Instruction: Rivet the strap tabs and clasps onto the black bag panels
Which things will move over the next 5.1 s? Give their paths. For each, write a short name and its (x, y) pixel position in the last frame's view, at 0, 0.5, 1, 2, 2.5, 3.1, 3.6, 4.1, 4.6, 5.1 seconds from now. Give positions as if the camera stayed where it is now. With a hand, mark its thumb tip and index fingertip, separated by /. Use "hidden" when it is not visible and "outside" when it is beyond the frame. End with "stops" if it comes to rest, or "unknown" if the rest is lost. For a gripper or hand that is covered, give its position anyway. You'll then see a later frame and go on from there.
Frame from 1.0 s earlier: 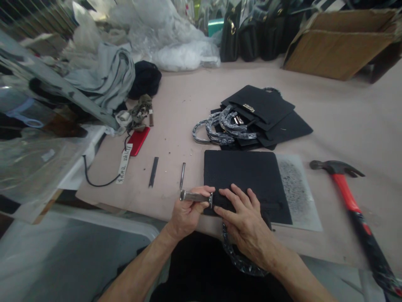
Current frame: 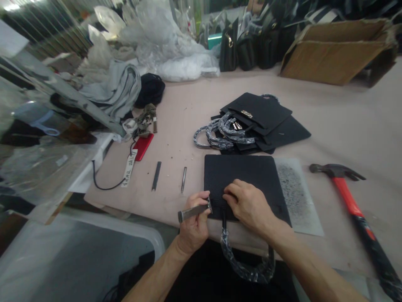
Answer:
black bag panel with plastic-wrapped handle: (244, 186) (242, 184) (242, 187) (244, 193) (244, 193) (244, 193) (244, 193) (249, 194) stops
claw hammer with red and black handle: (354, 213) (354, 213) (354, 213) (365, 222) outside (340, 260) (340, 217) stops
two-pronged silver punch: (195, 211) (193, 211) (199, 204) (216, 200) (217, 198) (220, 201) (214, 197) (204, 205) (261, 189) (261, 190)
left hand: (205, 207)/(209, 205) (203, 207)/(207, 205) (207, 204)/(211, 202) (215, 206)/(222, 204) (214, 207)/(221, 205) (215, 207)/(221, 208) (215, 207)/(221, 203) (212, 208)/(217, 204) (273, 203)/(276, 197) (274, 203)/(277, 198)
right hand: (226, 194)/(226, 196) (215, 193)/(223, 193) (218, 187)/(221, 187) (350, 227)/(373, 244) (399, 274)/(380, 270) (331, 283)/(352, 289) (342, 223)/(337, 223) (287, 223)/(286, 213) (283, 226)/(289, 216) (284, 226)/(287, 216)

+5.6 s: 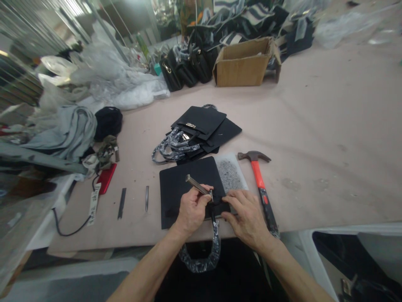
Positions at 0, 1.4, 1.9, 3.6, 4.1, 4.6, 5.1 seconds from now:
black bag panel with plastic-wrapped handle: (192, 191) (190, 194) (189, 192) (182, 200) stops
claw hammer with red and black handle: (262, 189) (262, 189) (262, 189) (314, 229) (351, 238) (294, 191) (286, 187)
two-pronged silver punch: (199, 186) (202, 185) (203, 188) (218, 194) (219, 193) (220, 194) (193, 192)
left hand: (208, 194)/(211, 190) (209, 195)/(213, 190) (210, 196)/(214, 191) (215, 202)/(219, 202) (215, 203)/(220, 204) (216, 204)/(221, 202) (195, 200)/(200, 196)
right hand: (224, 210)/(222, 201) (233, 215)/(217, 208) (233, 216)/(216, 207) (314, 258)/(330, 261) (314, 256)/(320, 267) (293, 192)/(294, 205) (219, 207)/(215, 194)

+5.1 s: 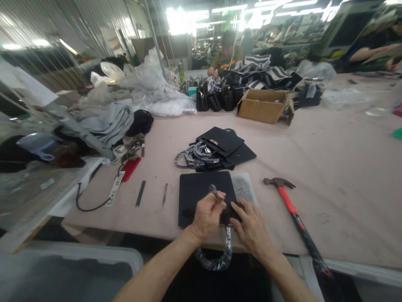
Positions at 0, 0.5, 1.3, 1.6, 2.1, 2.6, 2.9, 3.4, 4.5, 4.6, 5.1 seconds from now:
two-pronged silver punch: (217, 195) (154, 191) (150, 195) stops
flat dark steel punch: (141, 193) (141, 193) (141, 193) (141, 193) (141, 193) (141, 193) (141, 193) (141, 190) (191, 193) (191, 194) (193, 203)
left hand: (220, 201)/(224, 199) (152, 199)/(150, 201) (184, 220)/(190, 225) (183, 230)/(195, 221) (185, 221)/(192, 206) (183, 221)/(189, 205) (181, 218)/(185, 203) (140, 198)/(137, 199) (197, 197)/(194, 190) (196, 199)/(195, 192) (198, 204)/(200, 201)
right hand: (233, 215)/(230, 204) (231, 213)/(226, 206) (233, 215)/(227, 221) (233, 216)/(221, 214) (224, 221)/(224, 210) (230, 222)/(224, 211) stops

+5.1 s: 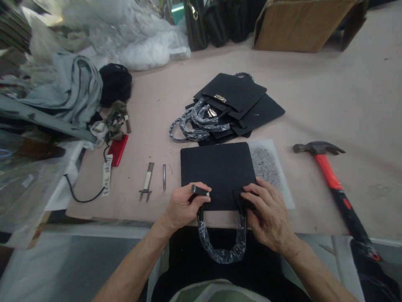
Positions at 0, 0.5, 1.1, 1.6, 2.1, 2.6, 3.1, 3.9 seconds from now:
flat dark steel punch: (200, 191) (201, 193) (204, 192) (205, 191) (210, 193) (209, 195) (204, 190) (205, 192)
left hand: (207, 195)/(209, 191) (209, 195)/(212, 192) (212, 194)/(215, 193) stops
right hand: (250, 209)/(242, 197) (250, 208)/(242, 197) (251, 210)/(243, 197) (251, 210)/(244, 198) (255, 212)/(248, 196) (337, 197)/(342, 195) (340, 195)/(340, 196) (340, 196)/(344, 193)

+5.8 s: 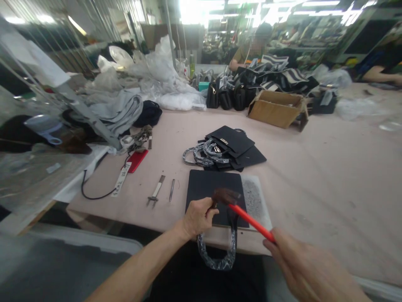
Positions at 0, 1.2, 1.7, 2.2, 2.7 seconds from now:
claw hammer with red and black handle: (270, 237) (246, 200) stops
flat dark steel punch: (213, 207) (208, 203) (204, 201) (210, 202) (215, 200)
left hand: (215, 208)/(217, 209) (213, 207)/(215, 206) (209, 205)/(213, 204) (215, 206)/(218, 204) (219, 205)/(222, 204)
right hand: (273, 243)/(282, 254) (237, 204)/(243, 205) stops

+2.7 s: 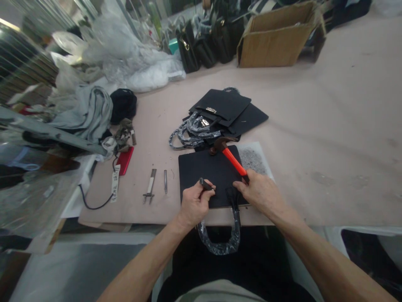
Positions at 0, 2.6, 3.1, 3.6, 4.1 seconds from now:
claw hammer with red and black handle: (245, 175) (307, 192) stops
flat dark steel punch: (206, 185) (174, 196) (141, 184) (145, 172) (147, 181)
left hand: (211, 190)/(215, 188) (194, 179)/(199, 176) (156, 181)/(158, 182) (157, 177)/(158, 174) (166, 177)/(166, 181)

